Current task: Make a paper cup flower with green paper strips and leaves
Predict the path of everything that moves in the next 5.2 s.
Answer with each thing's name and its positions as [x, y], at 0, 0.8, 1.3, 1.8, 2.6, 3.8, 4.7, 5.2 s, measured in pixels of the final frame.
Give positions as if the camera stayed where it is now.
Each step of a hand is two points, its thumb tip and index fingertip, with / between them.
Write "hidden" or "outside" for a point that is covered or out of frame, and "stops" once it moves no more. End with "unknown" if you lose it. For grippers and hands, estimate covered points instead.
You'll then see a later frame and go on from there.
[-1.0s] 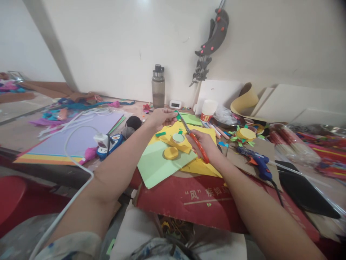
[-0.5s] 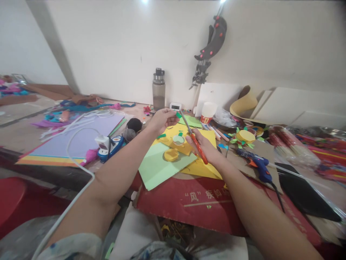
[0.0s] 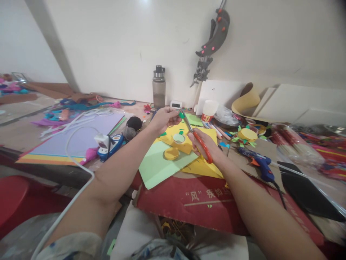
left hand: [181, 111]/[177, 114] [181, 112]/[177, 114] [181, 113]/[176, 114] [182, 111]/[178, 111] [190, 118]/[185, 115] stops
right hand: [185, 135]/[191, 139] [186, 134]/[191, 140] [185, 136]/[190, 140] [188, 132]/[188, 133] stops

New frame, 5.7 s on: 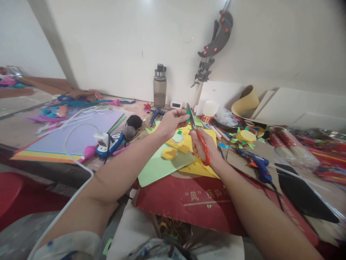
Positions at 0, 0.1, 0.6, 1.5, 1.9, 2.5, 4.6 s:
small dark green paper piece: [188, 112] [188, 112] [178, 111] [183, 115] stops
left hand: [192, 116]/[186, 114] [192, 115]/[186, 114] [188, 112]/[182, 114] [183, 115]/[183, 118] [183, 115]/[183, 118] [185, 115]/[183, 119] [181, 111]/[179, 113]

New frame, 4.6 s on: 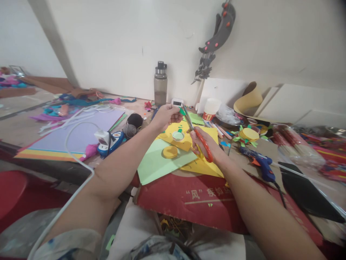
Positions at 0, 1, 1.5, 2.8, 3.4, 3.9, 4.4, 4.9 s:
small dark green paper piece: [182, 112] [182, 112] [183, 117] [192, 134] [194, 127] [193, 129] [187, 142] [187, 141]
pale green paper disc with green tab: [178, 135] [178, 135] [178, 135] [178, 135] [187, 120] [184, 114] [181, 119] [180, 120]
left hand: [182, 109]/[180, 111] [182, 108]/[180, 111] [182, 114]/[180, 116] [175, 129]/[173, 131] [188, 123]/[187, 123] [183, 117]/[180, 121] [184, 119]/[180, 120] [182, 120]/[180, 118]

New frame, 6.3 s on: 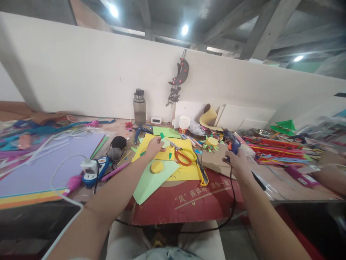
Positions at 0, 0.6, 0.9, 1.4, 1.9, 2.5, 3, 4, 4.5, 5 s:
pale green paper disc with green tab: [165, 142] [162, 140] [162, 138] [165, 136] [166, 137] [163, 134] stops
blue hot glue gun: [232, 142] [195, 127] [189, 134] [185, 138] [186, 139] stops
left hand: [167, 144]/[163, 141] [163, 139]/[161, 138] [160, 136]/[160, 136] [163, 136]/[162, 137] [165, 134]/[164, 135] [162, 131]/[164, 134] [162, 131]/[162, 134] [165, 137]/[162, 137] [164, 137]/[162, 136] [163, 134]/[159, 137]
right hand: [224, 151]/[229, 150] [190, 135]/[194, 132] [184, 142]/[184, 139] [182, 145]/[181, 141] [182, 145]/[182, 141] stops

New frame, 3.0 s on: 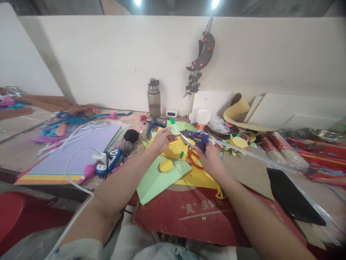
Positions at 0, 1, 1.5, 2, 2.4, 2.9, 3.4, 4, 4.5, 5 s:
left hand: [174, 126]/[174, 129] [177, 133]/[174, 132] [176, 133]/[174, 132] stops

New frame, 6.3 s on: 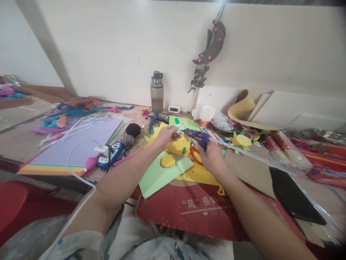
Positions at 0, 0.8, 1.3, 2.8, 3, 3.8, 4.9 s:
small dark green paper piece: [184, 150] [184, 150] [184, 150] [184, 150] [184, 150] [185, 150] [190, 138]
blue hot glue gun: [201, 137] [201, 137] [201, 137] hidden [251, 164] [251, 172] [251, 172]
left hand: [179, 128]/[177, 130] [178, 128]/[176, 130] [177, 127]/[177, 129] [178, 129]/[176, 129] [180, 129]/[177, 128] [176, 130]/[174, 131] [186, 136]/[181, 135]

